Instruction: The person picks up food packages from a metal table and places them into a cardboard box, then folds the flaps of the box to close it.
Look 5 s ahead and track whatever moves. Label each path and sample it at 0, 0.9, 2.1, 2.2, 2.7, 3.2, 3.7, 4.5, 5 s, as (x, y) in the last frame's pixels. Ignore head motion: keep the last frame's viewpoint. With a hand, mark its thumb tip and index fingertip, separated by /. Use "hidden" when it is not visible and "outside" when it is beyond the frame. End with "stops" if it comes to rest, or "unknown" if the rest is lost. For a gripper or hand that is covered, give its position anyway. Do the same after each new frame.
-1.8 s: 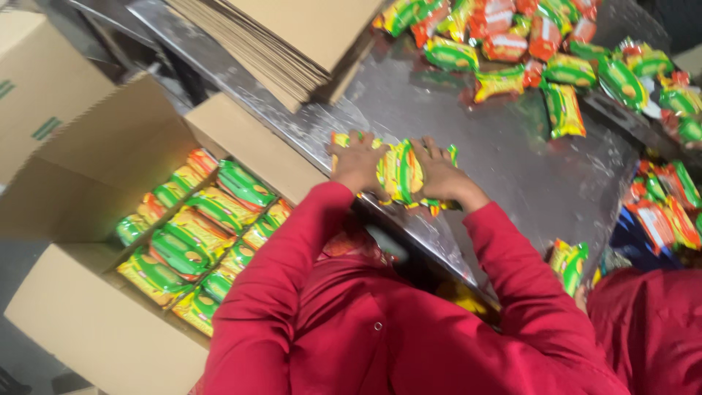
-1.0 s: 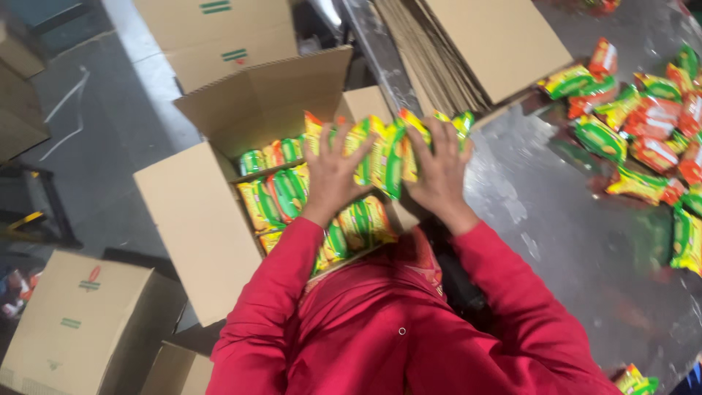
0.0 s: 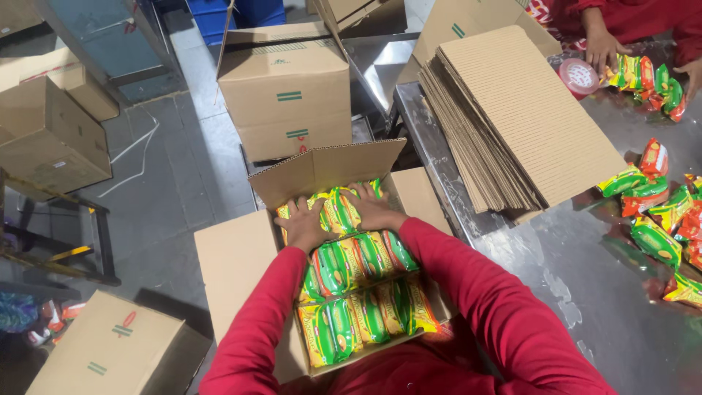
row of green and yellow biscuit packets: (333, 211) (330, 232) (325, 232) (325, 232) (327, 228) (348, 216) stops
left hand: (337, 241)/(322, 201) (321, 228)/(311, 238) (296, 249)/(296, 247) (296, 249)/(296, 247) (298, 241)/(296, 242) (317, 229)/(310, 229) (321, 226)/(316, 227) stops
right hand: (360, 227)/(343, 189) (366, 233)/(338, 216) (354, 233)/(348, 227) (340, 244)/(340, 235) (331, 247)/(337, 243) (443, 275)/(431, 268) (615, 363)/(636, 350) outside (630, 337)/(659, 319)

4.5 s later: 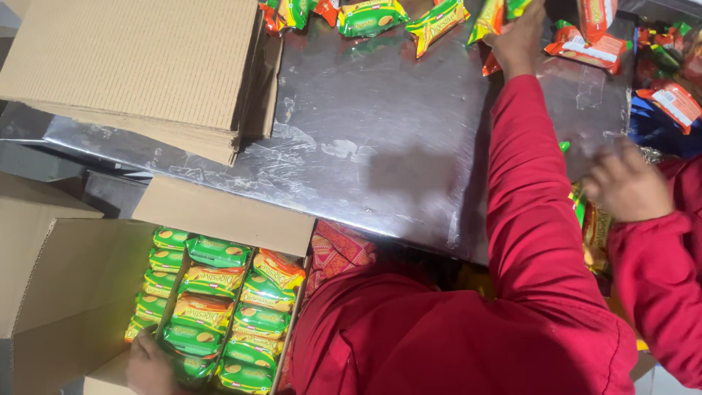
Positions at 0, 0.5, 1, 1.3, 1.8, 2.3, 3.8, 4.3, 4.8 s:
row of orange, green and yellow biscuit packets: hidden hidden hidden hidden hidden hidden (354, 177) (379, 178) (366, 172)
left hand: (141, 331)/(149, 325) (136, 334)/(146, 328) (136, 336)/(146, 330) (137, 337)/(147, 331) (134, 338)/(144, 332) (125, 340)/(136, 333) (328, 192)/(311, 175) (376, 197)/(369, 161) (362, 219)/(353, 157)
right hand: (485, 39)/outside (401, 116)/(399, 82) (388, 86)/(369, 61) (371, 139)/(373, 109) (362, 142)/(359, 96) (483, 20)/outside (351, 188)/(364, 168) (394, 194)/(396, 158) (419, 202)/(421, 151)

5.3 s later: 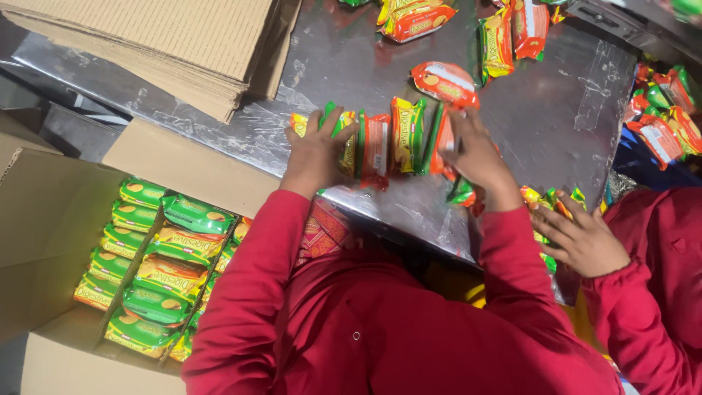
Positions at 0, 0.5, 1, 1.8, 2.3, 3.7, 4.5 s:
row of orange, green and yellow biscuit packets: (375, 143) (363, 144) (355, 152) (92, 250) (126, 250) (121, 243) (108, 230)
row of green and yellow biscuit packets: hidden hidden hidden hidden hidden (447, 149) (441, 164)
left hand: (354, 190)/(356, 125) (344, 187)/(349, 112) (340, 172)/(334, 123) (135, 273)/(55, 258) (153, 271)/(96, 250) (120, 269)/(111, 258) (279, 189)/(275, 174)
right hand: (441, 154)/(450, 110) (394, 183)/(382, 109) (376, 182)/(370, 115) (148, 228)/(67, 222) (166, 229)/(102, 219) (158, 226)/(136, 222) (432, 149)/(438, 114)

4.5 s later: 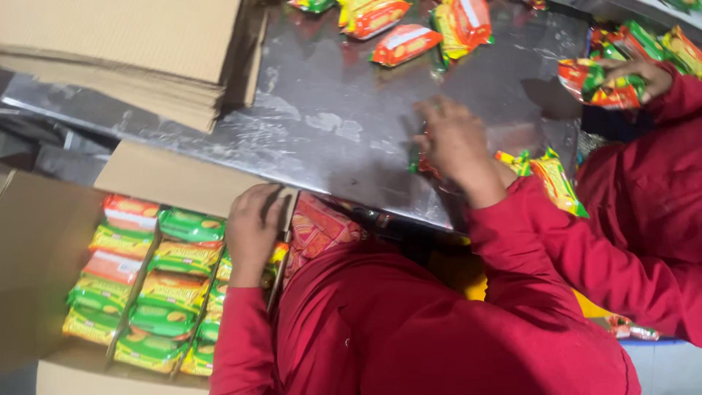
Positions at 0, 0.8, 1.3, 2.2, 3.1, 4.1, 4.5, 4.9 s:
row of green and yellow biscuit packets: (430, 156) (420, 134) (365, 126) (367, 130) stops
single green and orange biscuit packet: hidden hidden hidden hidden (437, 113) (344, 174) (339, 176) (339, 180)
left hand: (279, 200)/(274, 185) (424, 168)/(431, 149) (360, 141)/(357, 115) (359, 144)/(357, 120) (401, 171)/(364, 110) (361, 189)/(340, 148) (346, 192)/(335, 151) (349, 199)/(335, 156)
right hand: (420, 143)/(421, 109) (510, 140)/(522, 122) (399, 173)/(392, 153) (465, 118)/(478, 92) (491, 100)/(487, 76) (365, 172)/(361, 164) (359, 191)/(353, 178) (359, 199)/(351, 184)

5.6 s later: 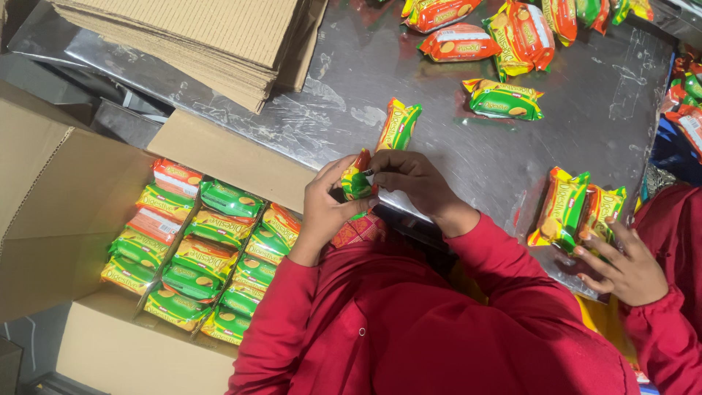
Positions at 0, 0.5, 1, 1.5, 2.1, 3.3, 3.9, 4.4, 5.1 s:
row of green and yellow biscuit packets: (397, 127) (398, 127) (418, 117) (369, 113) (373, 115) (388, 119) (394, 115) (372, 114) (195, 185)
single green and orange biscuit packet: (356, 180) (443, 96) hidden hidden hidden hidden hidden hidden hidden
left hand: (375, 202)/(359, 159) (387, 154)/(371, 107) (430, 151)/(427, 99) (381, 150)/(370, 111) (376, 154)/(368, 115) (368, 168)/(367, 94) (369, 165)/(364, 95) (350, 145)/(357, 84) (238, 216)/(181, 173)
right hand: (377, 180)/(370, 176) (431, 132)/(452, 101) (508, 103)/(517, 74) (436, 64)/(439, 35) (457, 64)/(482, 36) (434, 111)/(442, 46) (462, 119)/(481, 53) (400, 149)/(402, 79) (262, 190)/(211, 131)

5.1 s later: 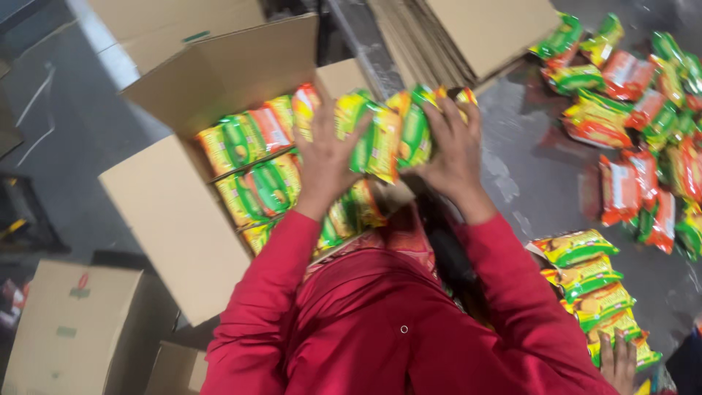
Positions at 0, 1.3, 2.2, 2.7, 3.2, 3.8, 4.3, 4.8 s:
row of green and yellow biscuit packets: (384, 132) (254, 132) hidden hidden hidden hidden hidden hidden
cardboard box with dividers: (285, 184) (285, 184) (291, 165) (289, 156) (297, 175) (301, 172) (319, 172) (316, 175)
left hand: (363, 176)/(369, 114) (275, 144)/(248, 113) (283, 252)/(287, 242) (271, 257)/(245, 247) (292, 280)/(307, 273) (259, 288)/(270, 280) (331, 273)/(316, 217) (321, 275)/(302, 228)
right hand: (403, 173)/(425, 106) (268, 116)/(251, 80) (283, 168)/(276, 125) (264, 151)/(257, 108) (272, 159)/(270, 118) (287, 182)/(279, 154) (362, 177)/(361, 162) (536, 309)/(537, 290)

